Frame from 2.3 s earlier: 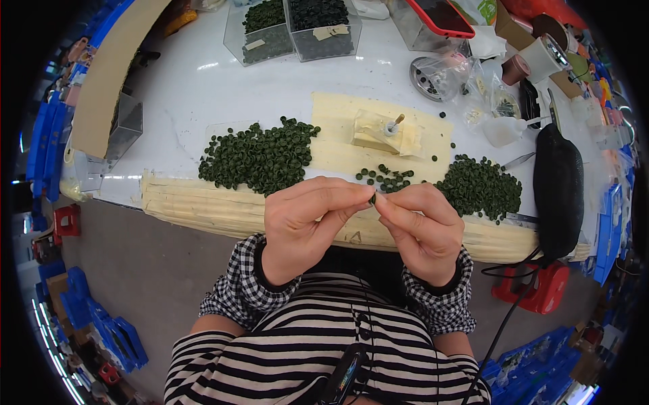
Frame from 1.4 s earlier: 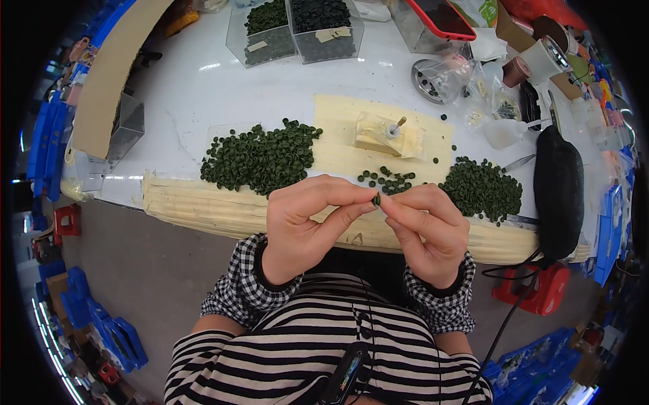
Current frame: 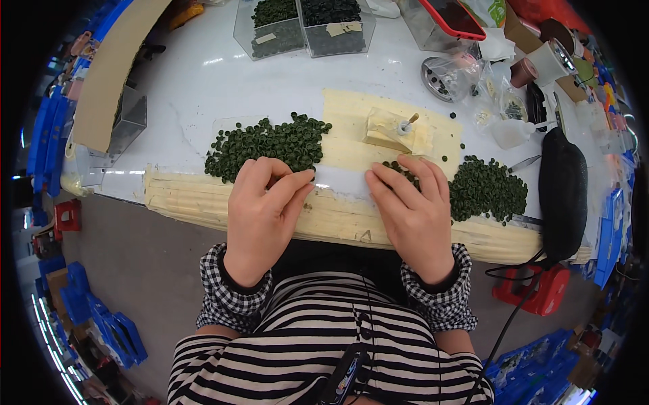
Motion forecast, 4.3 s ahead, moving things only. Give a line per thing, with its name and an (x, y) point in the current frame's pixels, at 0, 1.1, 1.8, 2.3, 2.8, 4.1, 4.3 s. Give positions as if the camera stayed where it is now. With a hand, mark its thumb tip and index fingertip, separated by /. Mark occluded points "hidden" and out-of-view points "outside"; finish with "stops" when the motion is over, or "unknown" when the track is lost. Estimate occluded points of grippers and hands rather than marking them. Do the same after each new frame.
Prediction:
thin glue applicator needle with wooden handle: (412, 120) (411, 118) (403, 176) (397, 177) (409, 120) (415, 123) (415, 123)
small dark green button half: (312, 177) hidden (366, 185) (367, 185) (364, 186) (355, 184) (358, 185)
left hand: (303, 185)/(307, 174) (340, 199)/(347, 179) (350, 183)/(372, 168) (350, 182)/(372, 167) (345, 185)/(365, 171) (336, 185)/(355, 170) (340, 185)/(358, 170)
right hand: (382, 197)/(377, 177) (414, 124)/(421, 115) (412, 165)/(410, 158) (403, 168)/(402, 162) (416, 124)/(423, 114) (476, 152)/(481, 149) (484, 145)/(488, 147)

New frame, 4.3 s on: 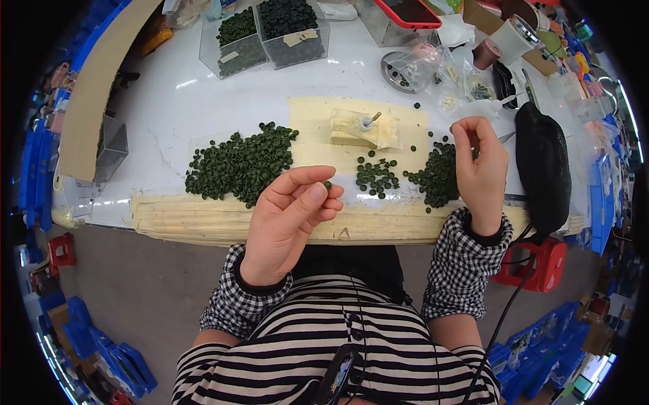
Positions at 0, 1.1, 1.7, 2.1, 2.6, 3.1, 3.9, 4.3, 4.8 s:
small dark green button half: (328, 185) (351, 194) stops
small dark green button cap: hidden (370, 184) (356, 192) (356, 190) (354, 190) (352, 194) (355, 195) stops
left hand: (310, 187)/(327, 171) (338, 201)/(351, 181) (341, 201)/(345, 181) (344, 202)/(349, 178) (340, 200)/(346, 186) (341, 205)/(345, 187) stops
right hand: (452, 130)/(457, 131) (374, 189)/(378, 180) (361, 198)/(367, 187) (362, 204)/(361, 184) (359, 210)/(356, 189) (359, 213)/(354, 191) (359, 214)/(355, 193) (361, 212)/(355, 193) (364, 209)/(359, 189)

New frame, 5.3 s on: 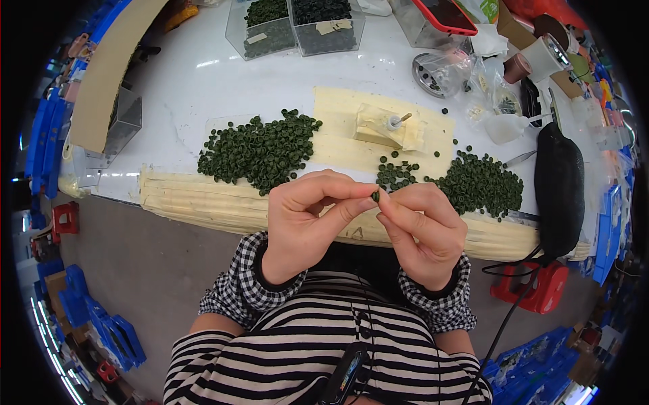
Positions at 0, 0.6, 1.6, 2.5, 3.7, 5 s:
small dark green button half: (374, 196) (373, 197) (377, 196) (378, 195) (384, 186) (370, 186)
small dark green button cap: (376, 196) (375, 197) (379, 196) (380, 195) (387, 186) (370, 186)
left hand: (364, 206)/(370, 189) (364, 206)/(369, 191) (364, 203)/(374, 187) (367, 202)/(376, 187) (365, 205)/(382, 177) (316, 167)/(319, 158)

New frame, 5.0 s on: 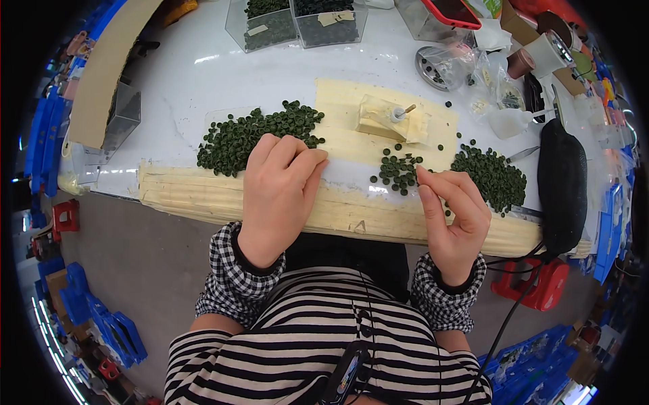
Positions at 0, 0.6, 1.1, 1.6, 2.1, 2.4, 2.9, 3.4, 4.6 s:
thin glue applicator needle with wooden handle: (409, 109) (409, 109) (405, 106) (411, 165) (397, 168) (435, 119) (401, 103) stops
small dark green button half: hidden hidden (344, 163) (357, 178) (361, 180) (357, 179) (345, 175) (348, 176) (367, 193)
left hand: (318, 160)/(321, 150) (328, 155)/(337, 146) (336, 175)/(341, 150) (345, 185)/(357, 164) (351, 190)/(362, 167) (346, 188)/(355, 167) (334, 185)/(344, 162) (336, 184)/(344, 163) (358, 204)/(363, 182)
right hand: (421, 187)/(422, 169) (433, 155)/(435, 138) (420, 114)/(423, 107) (423, 157)/(420, 148) (413, 158)/(408, 152) (449, 117)/(448, 115) (483, 129)/(491, 120) (469, 147)/(471, 146) (404, 193)/(405, 179)

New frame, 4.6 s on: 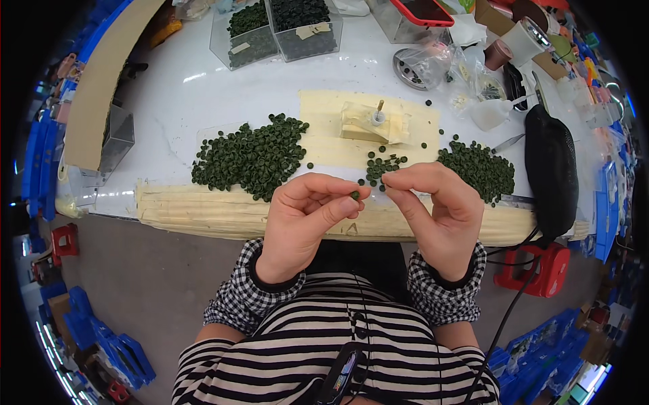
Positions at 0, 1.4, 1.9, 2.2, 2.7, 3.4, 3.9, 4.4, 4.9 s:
small dark green button cap: (383, 185) (363, 195) (361, 192) stops
right hand: (391, 192)/(390, 179) (372, 202)/(373, 193) (372, 206)/(369, 190) (377, 207)/(371, 185) (376, 211)/(369, 186) stops

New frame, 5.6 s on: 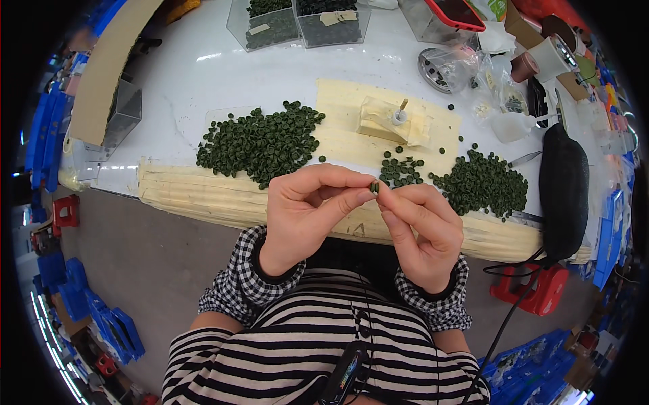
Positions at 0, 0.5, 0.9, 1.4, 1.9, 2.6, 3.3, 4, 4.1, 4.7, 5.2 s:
thin glue applicator needle with wooden handle: (403, 105) (403, 105) (403, 105) (403, 105) (403, 105) (401, 110) (413, 159) (393, 166) (399, 162) (405, 110) (405, 110)
small dark green button half: (373, 187) (373, 188) (363, 170) (370, 175) stops
small dark green button cap: (376, 187) (377, 188) (364, 170) (370, 175) stops
small dark green button half: hidden hidden hidden hidden hidden (350, 161) (362, 173) (363, 178) (362, 178) (356, 177) (356, 176)
left hand: (361, 198)/(367, 177) (362, 198)/(369, 181) (350, 182)/(357, 171) (329, 173)/(335, 161) (323, 180)/(324, 173) (335, 167)/(351, 145) (346, 170)/(365, 164) (346, 169)/(364, 174) (345, 170)/(363, 175) (339, 175)/(357, 161) (342, 179)/(354, 158)
right hand: (382, 212)/(380, 184) (382, 212)/(380, 184) (404, 200)/(407, 171) (430, 195)/(427, 171) (439, 187)/(444, 163) (415, 113)/(420, 104) (421, 153)/(417, 146) (402, 157)/(400, 153) (410, 152)/(408, 149) (433, 119)/(441, 102) (456, 156)/(459, 152)

